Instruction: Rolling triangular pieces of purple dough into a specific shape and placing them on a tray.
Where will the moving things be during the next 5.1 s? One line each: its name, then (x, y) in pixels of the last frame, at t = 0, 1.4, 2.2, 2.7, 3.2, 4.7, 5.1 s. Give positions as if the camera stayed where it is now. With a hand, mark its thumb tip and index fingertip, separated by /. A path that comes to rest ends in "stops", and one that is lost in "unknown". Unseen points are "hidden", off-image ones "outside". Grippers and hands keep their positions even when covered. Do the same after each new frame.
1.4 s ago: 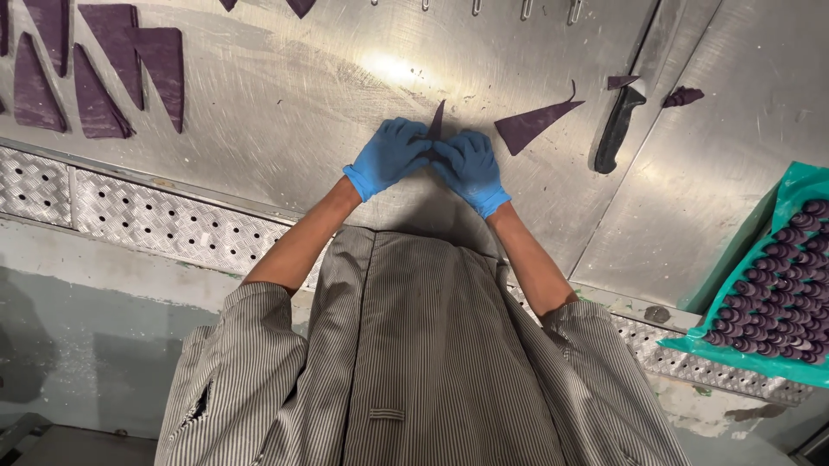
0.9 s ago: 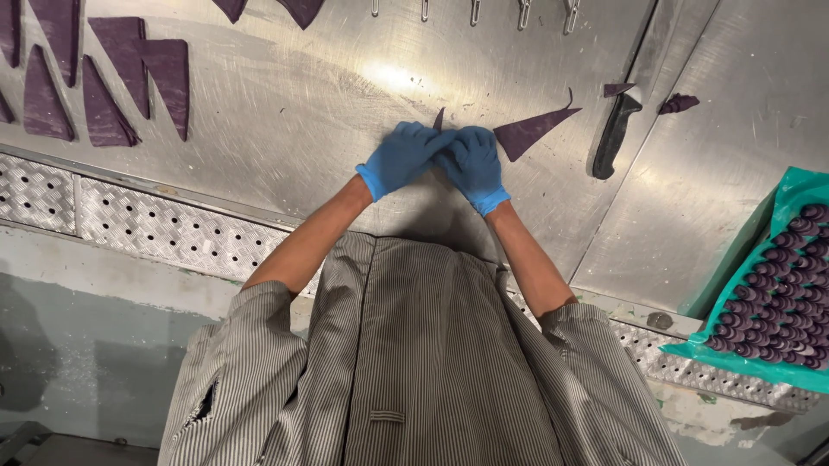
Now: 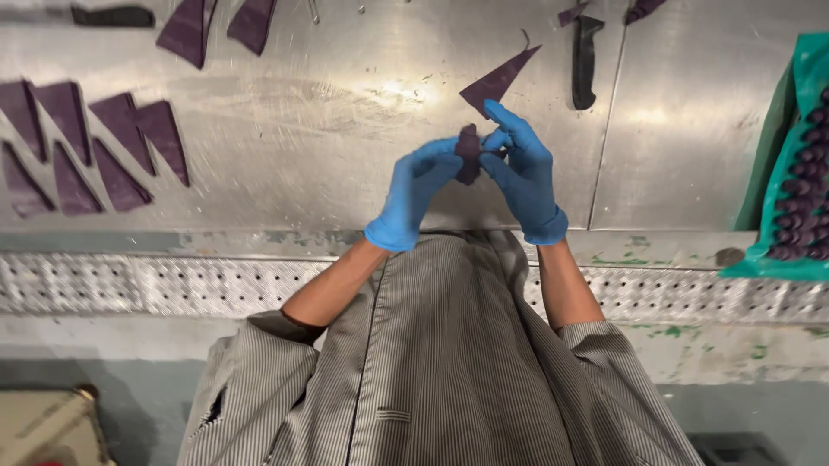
purple dough piece: (468, 154) (743, 234) outside outside outside hidden hidden
purple dough piece: (494, 84) (494, 84) (494, 84) (494, 84) (494, 84) (504, 151) (496, 143)
left hand: (456, 163)/(466, 146) (724, 234)/(737, 216) (634, 180)/(633, 171) unknown
right hand: (482, 161)/(490, 106) (755, 246)/(804, 210) outside outside outside (489, 139)/(475, 137) (484, 136)/(472, 134)

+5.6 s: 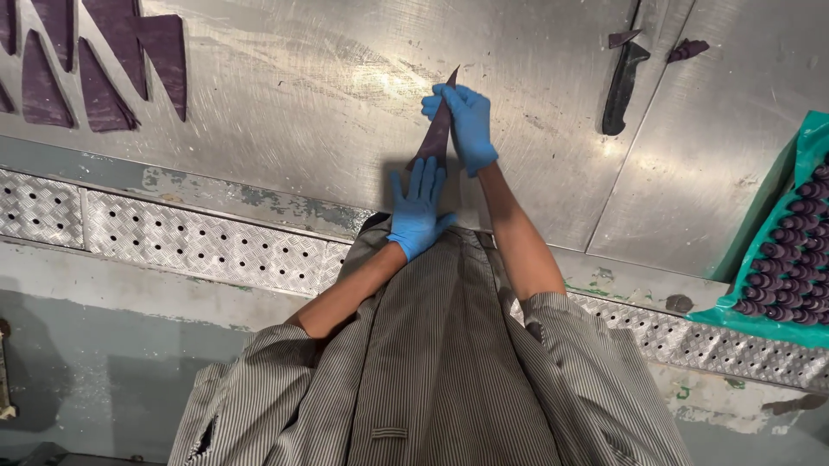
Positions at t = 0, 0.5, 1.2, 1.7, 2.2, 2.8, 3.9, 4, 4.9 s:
purple dough piece: (437, 133) (431, 125) (426, 130) (418, 130) (407, 130) (406, 125) (410, 123) stops
left hand: (454, 217)/(440, 168) (433, 212)/(428, 167) (405, 168)/(408, 158) (420, 157)/(415, 142) (401, 176)/(406, 161) (413, 161)/(410, 154) (413, 159)/(414, 149) (415, 157)/(416, 146) (420, 147)/(419, 129)
right hand: (445, 88)/(435, 89) (452, 89)/(459, 60) (453, 169)/(445, 159) (437, 162)/(440, 151) (438, 173)/(432, 157) (424, 162)/(433, 153) (427, 158)/(426, 146) (426, 156)/(427, 146) (426, 145)/(426, 127)

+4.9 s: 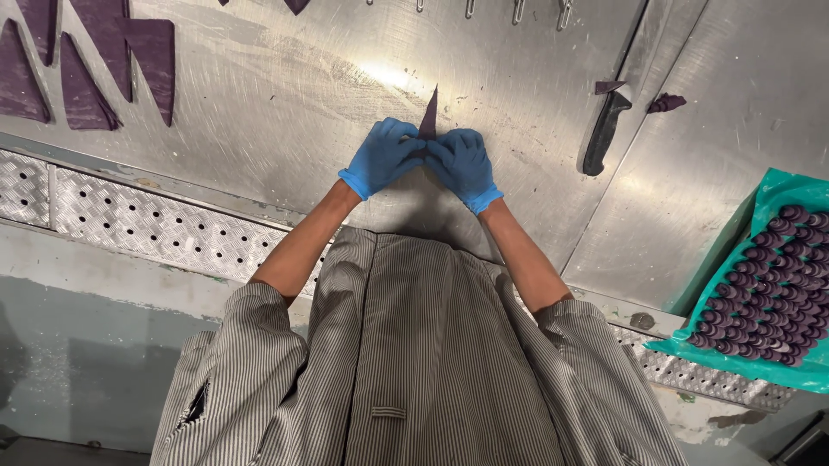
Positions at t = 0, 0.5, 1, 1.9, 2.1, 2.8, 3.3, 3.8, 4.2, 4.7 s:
purple dough piece: (429, 131) (431, 132) (431, 127) (449, 164) (453, 204) (507, 266) (631, 325) (701, 326) (735, 308) outside
left hand: (421, 161)/(422, 143) (425, 156)/(425, 137) (427, 150)/(433, 125) (439, 192)/(454, 174) (441, 221)/(455, 197) (500, 286)/(520, 256) (629, 340)/(645, 314) (702, 327)/(710, 319) (697, 283)/(705, 239) (595, 218)/(601, 189)
right hand: (427, 159)/(429, 142) (429, 155)/(432, 135) (431, 148)/(434, 127) (456, 186)/(472, 135) (467, 229)/(490, 180) (524, 299)/(561, 267) (654, 354)/(705, 341) (743, 368)/(775, 337) (749, 327)/(748, 313) outside

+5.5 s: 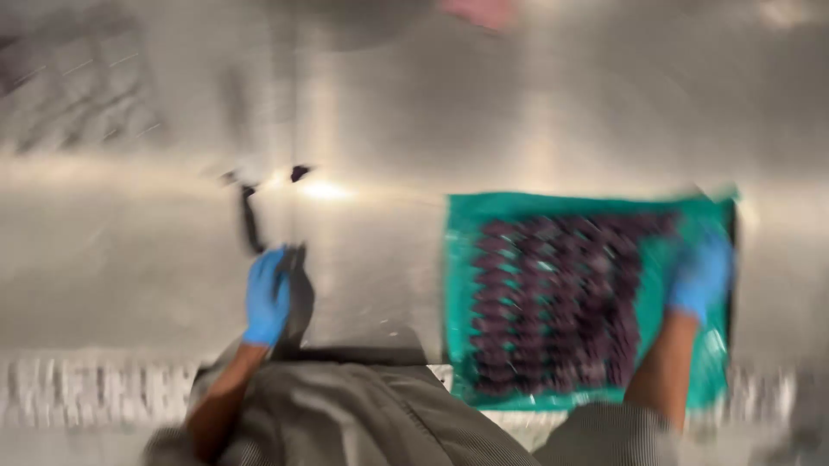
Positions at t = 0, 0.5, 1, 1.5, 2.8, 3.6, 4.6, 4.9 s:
purple dough piece: outside outside outside outside outside (166, 312) (136, 293) (136, 290)
purple dough triangle: outside outside outside outside (334, 243) (322, 254) stops
left hand: (284, 278)/(283, 263) (74, 280)/(65, 273) (53, 222)/(30, 215) (148, 289)/(161, 270) (169, 307)/(176, 307) (269, 319)/(273, 311) (300, 334)/(272, 300) (303, 333)/(271, 300)
right hand: (691, 249)/(702, 235) (435, 263)/(442, 248) (244, 276)/(241, 254) (136, 304)/(136, 269) (356, 249)/(358, 238) (253, 275)/(246, 278) (245, 260)/(241, 258) (247, 249)/(242, 251)

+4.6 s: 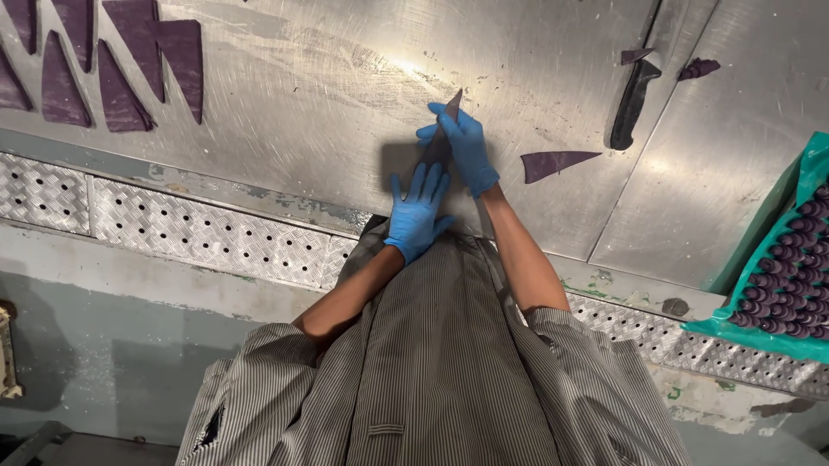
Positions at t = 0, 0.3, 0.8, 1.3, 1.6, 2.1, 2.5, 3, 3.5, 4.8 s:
left hand: (451, 219)/(443, 173) (453, 219)/(442, 171) (457, 221)/(445, 172) (422, 185)/(417, 154) (420, 171)/(419, 155) (418, 165)/(412, 162) (428, 158)/(423, 149) (416, 172)/(422, 158) (426, 163)/(418, 157) (426, 166)/(428, 156)
right hand: (442, 117)/(430, 109) (448, 103)/(434, 101) (453, 73)/(438, 73) (451, 167)/(459, 140) (452, 179)/(457, 166) (454, 172)/(457, 165) (449, 159)/(454, 151) (442, 176)/(446, 161) (437, 166)/(450, 160) (436, 165)/(440, 154)

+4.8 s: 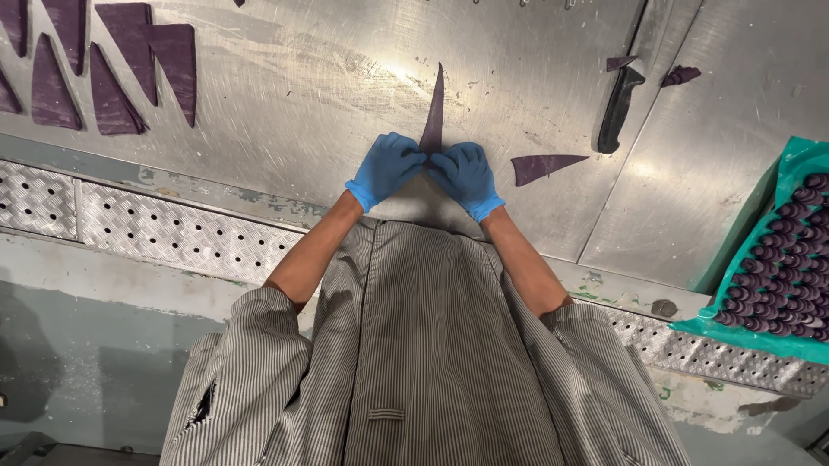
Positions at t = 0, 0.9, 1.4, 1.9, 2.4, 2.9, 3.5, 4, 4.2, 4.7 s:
purple dough piece: (433, 129) (435, 127) (436, 130) (432, 127) (445, 126) (440, 163) (419, 230) (428, 269) (464, 271) (607, 295)
left hand: (421, 169)/(422, 159) (428, 161)/(427, 148) (430, 157)/(430, 143) (430, 150)/(437, 126) (435, 128)/(446, 119) (423, 174)/(447, 160) (407, 237)/(428, 214) (414, 278)/(435, 241) (453, 279)/(474, 249) (586, 301)/(605, 268)
right hand: (431, 167)/(434, 156) (432, 163)/(436, 145) (437, 155)/(439, 137) (432, 150)/(438, 132) (448, 136)/(480, 87) (443, 176)/(447, 126) (424, 247)/(438, 193) (440, 286)/(463, 237) (478, 289)/(507, 244) (621, 311)/(661, 272)

